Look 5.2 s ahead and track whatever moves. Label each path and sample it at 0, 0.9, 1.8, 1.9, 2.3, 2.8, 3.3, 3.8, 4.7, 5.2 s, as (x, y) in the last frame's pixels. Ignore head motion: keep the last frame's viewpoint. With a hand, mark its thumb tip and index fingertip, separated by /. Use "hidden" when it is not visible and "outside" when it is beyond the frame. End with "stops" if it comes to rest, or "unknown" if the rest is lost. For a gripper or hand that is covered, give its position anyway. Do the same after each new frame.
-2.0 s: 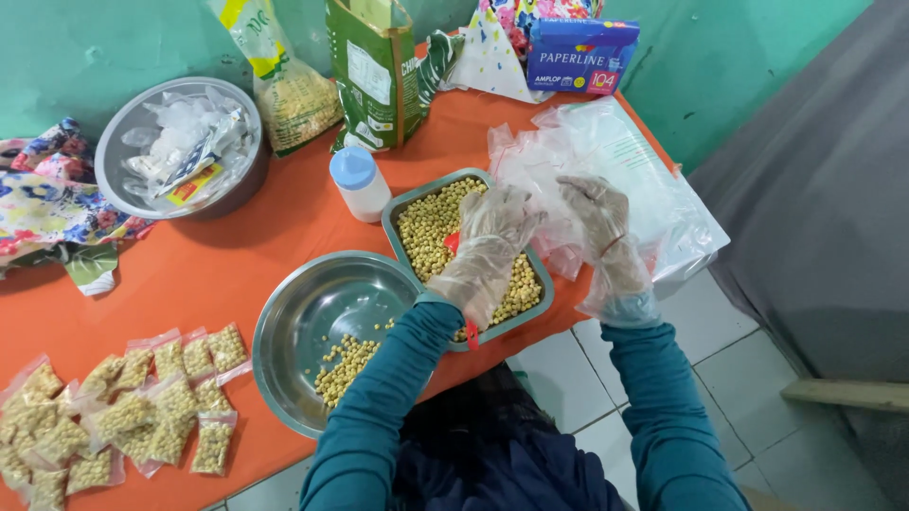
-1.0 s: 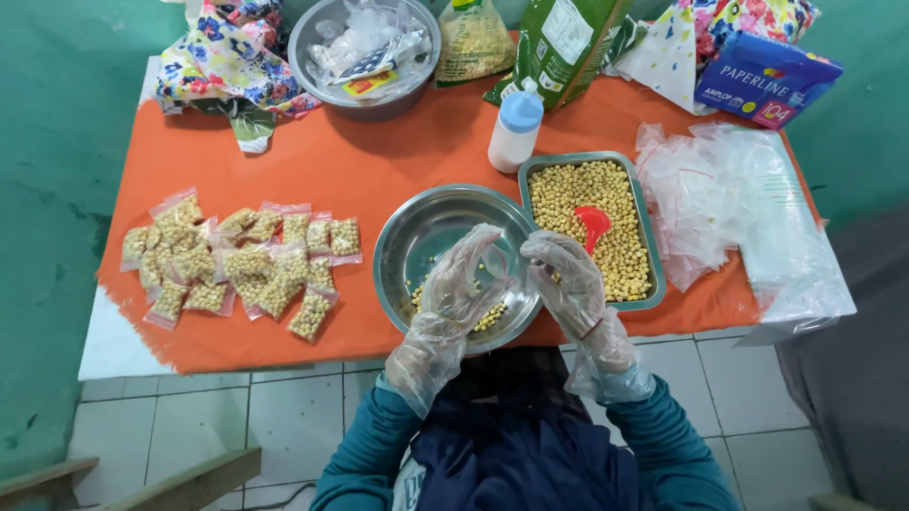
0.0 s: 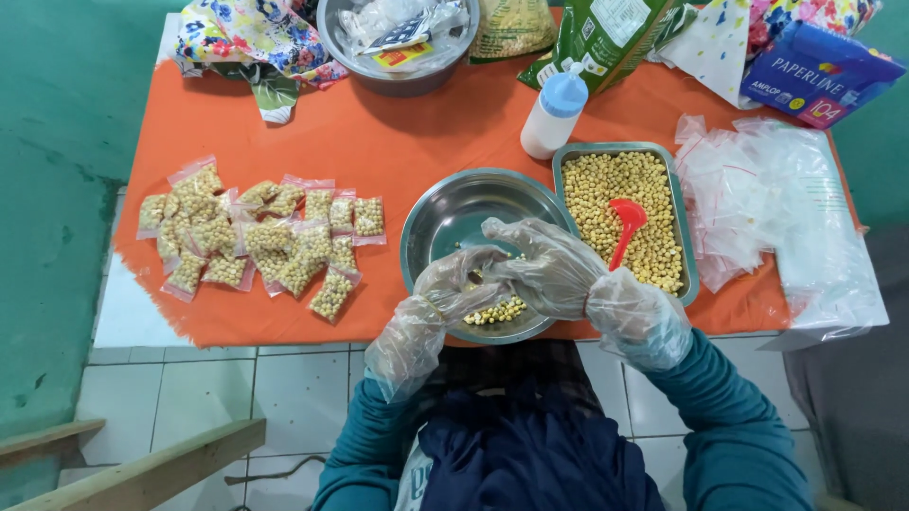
small clear zip bag: (483, 270) (445, 277) (480, 296) (479, 296) (481, 293) (484, 292) (481, 295) (483, 293) (480, 295) (469, 295)
left hand: (506, 289)/(505, 249) (452, 277)/(445, 237) (491, 313)/(481, 265) (492, 316)/(481, 265) (494, 313)/(482, 266) (494, 312)/(483, 267) (493, 315)/(481, 272) (492, 313)/(483, 270) (491, 313)/(480, 273) (492, 306)/(481, 264)
right hand: (510, 275)/(489, 269) (468, 306)/(472, 281) (497, 290)/(488, 275) (489, 291)/(478, 274) (509, 270)/(502, 252) (508, 304)/(504, 287) (490, 290)/(477, 275) (508, 314)/(500, 275) (496, 289)/(485, 275) (513, 317)/(502, 276)

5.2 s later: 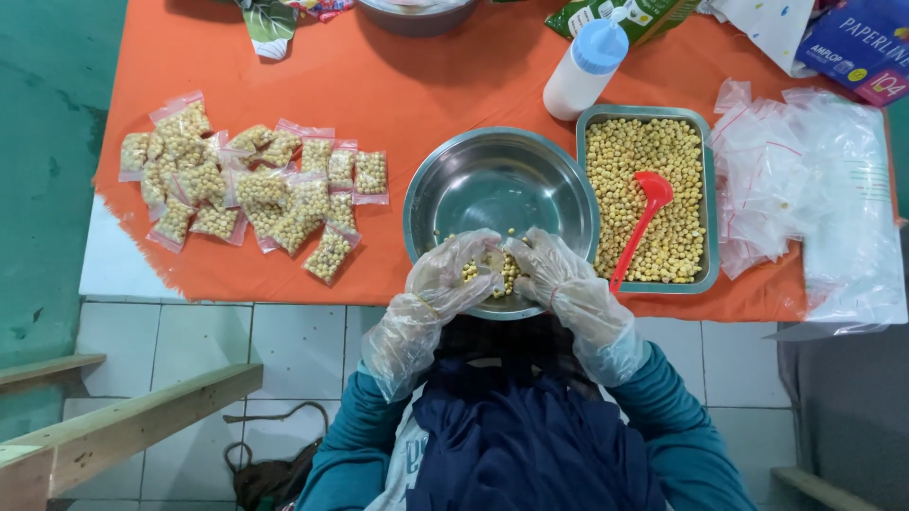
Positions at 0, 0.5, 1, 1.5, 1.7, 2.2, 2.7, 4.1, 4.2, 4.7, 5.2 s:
right hand: (522, 292)/(514, 247) (526, 263)/(513, 245) (521, 249)/(509, 233) (505, 282)/(509, 264) (516, 269)/(511, 262) (501, 258)/(491, 241) (495, 203)/(489, 202) (525, 271)/(511, 256) (522, 268)/(508, 250) (514, 264)/(497, 247) (513, 271)/(506, 259)

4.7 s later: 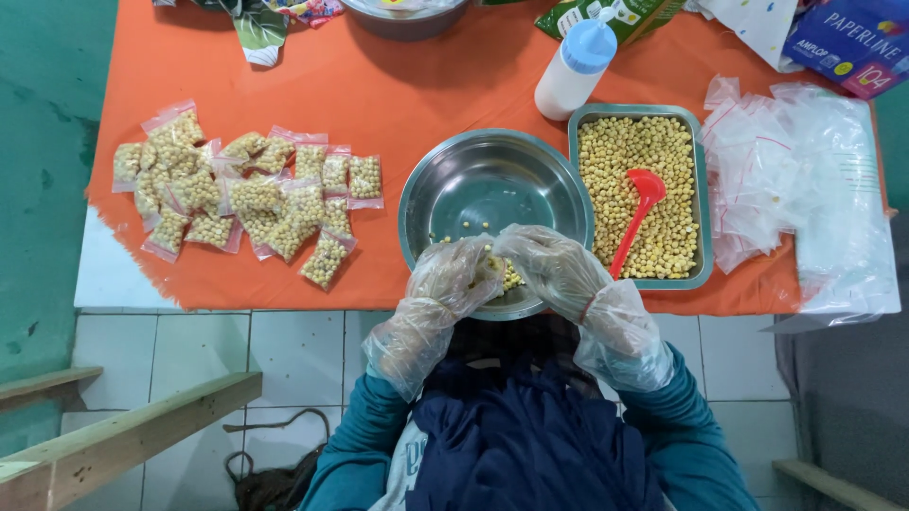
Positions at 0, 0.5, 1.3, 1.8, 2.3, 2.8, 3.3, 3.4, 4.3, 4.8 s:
small clear zip bag: (489, 267) (485, 270) (502, 287) (511, 307) (508, 329) (503, 313) (511, 304) (515, 297) stops
left hand: (497, 286)/(488, 242) (498, 290)/(492, 244) (511, 311)/(507, 270) (525, 317)/(520, 287) (512, 314)/(512, 296) (500, 295)/(495, 284) (511, 290)/(503, 274) (511, 287)/(503, 269) (514, 288)/(511, 267) (518, 292)/(515, 265)
right hand: (510, 262)/(492, 245) (510, 269)/(502, 257) (507, 282)/(508, 262) (521, 291)/(523, 279) (515, 314)/(515, 305) (520, 295)/(523, 286) (527, 282)/(527, 274) (529, 276)/(529, 268) (525, 272)/(527, 271) (523, 270)/(527, 266)

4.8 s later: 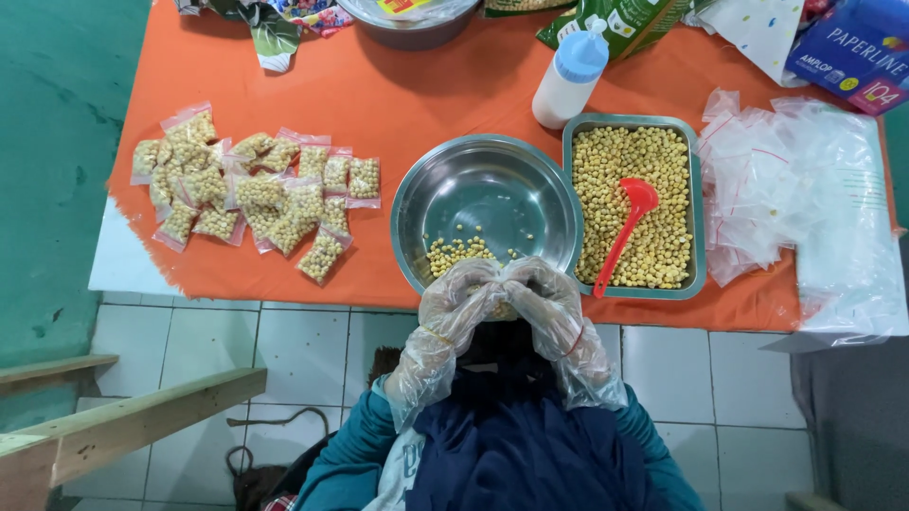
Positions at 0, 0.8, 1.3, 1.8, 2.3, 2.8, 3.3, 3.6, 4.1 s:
small clear zip bag: (501, 299) (501, 276) (501, 275) (500, 274) (498, 275) (504, 265) (496, 251) (444, 228) (339, 220)
left hand: (502, 301)/(500, 274) (499, 298)/(481, 247) (498, 301)/(482, 249) (475, 263)/(478, 240) (497, 266)/(486, 219) (514, 283)/(511, 227) (495, 266)/(491, 211) (446, 247)/(437, 198) (334, 230)/(310, 204)
right hand: (504, 279)/(509, 275) (497, 273)/(509, 253) (499, 272)/(510, 257) (494, 293)/(497, 267) (533, 272)/(529, 251) (516, 260)/(514, 250) (495, 250)/(500, 234) (448, 234)/(447, 214) (345, 211)/(351, 209)

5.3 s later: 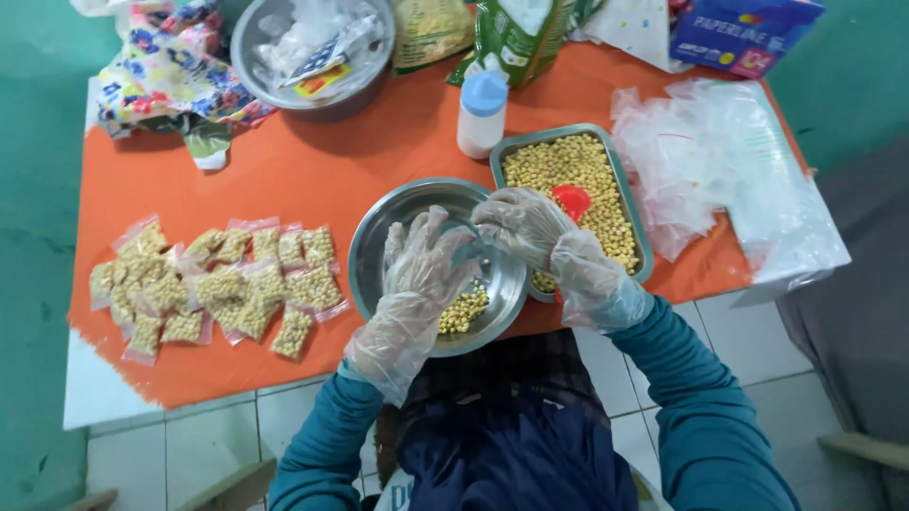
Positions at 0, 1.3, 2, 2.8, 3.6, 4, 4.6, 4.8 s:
small clear zip bag: hidden (670, 181) (535, 255) (385, 291) (395, 299) (428, 304) stops
left hand: (471, 269)/(470, 235) (643, 214)/(638, 181) (550, 282)/(549, 214) (405, 307)/(387, 261) (417, 311)/(397, 265) (442, 320)/(431, 280) (452, 318)/(442, 287) (449, 321)/(438, 283)
right hand: (477, 228)/(471, 219) (681, 173)/(682, 166) (550, 249)/(543, 237) (443, 270)/(432, 256) (461, 325)/(441, 308) (481, 318)/(466, 279) (456, 306)/(440, 290) (439, 309)/(422, 294)

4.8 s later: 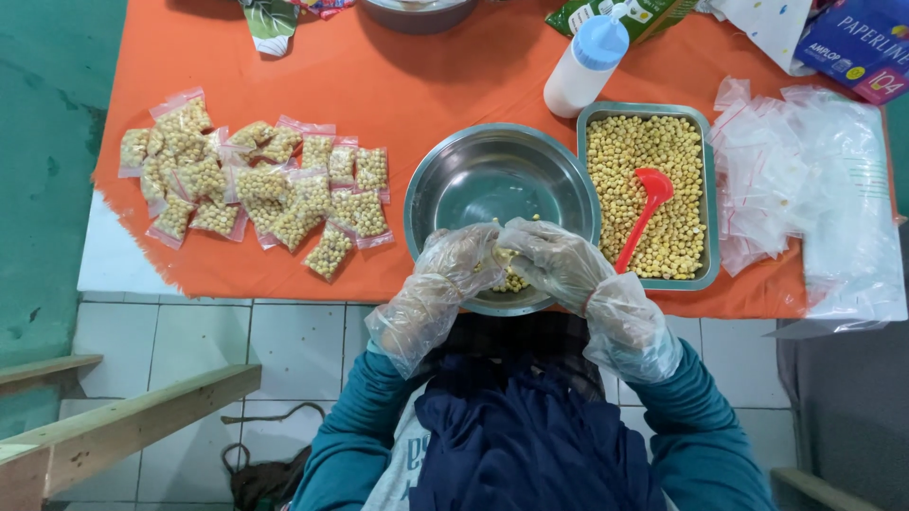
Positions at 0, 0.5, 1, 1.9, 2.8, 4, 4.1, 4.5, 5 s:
right hand: (510, 260)/(497, 240) (521, 277)/(519, 249) (507, 259)/(497, 240) (522, 258)/(515, 239) (514, 275)/(506, 244) (515, 265)/(510, 246) (519, 260)/(512, 245) (510, 254)/(499, 235) (510, 261)/(500, 245)

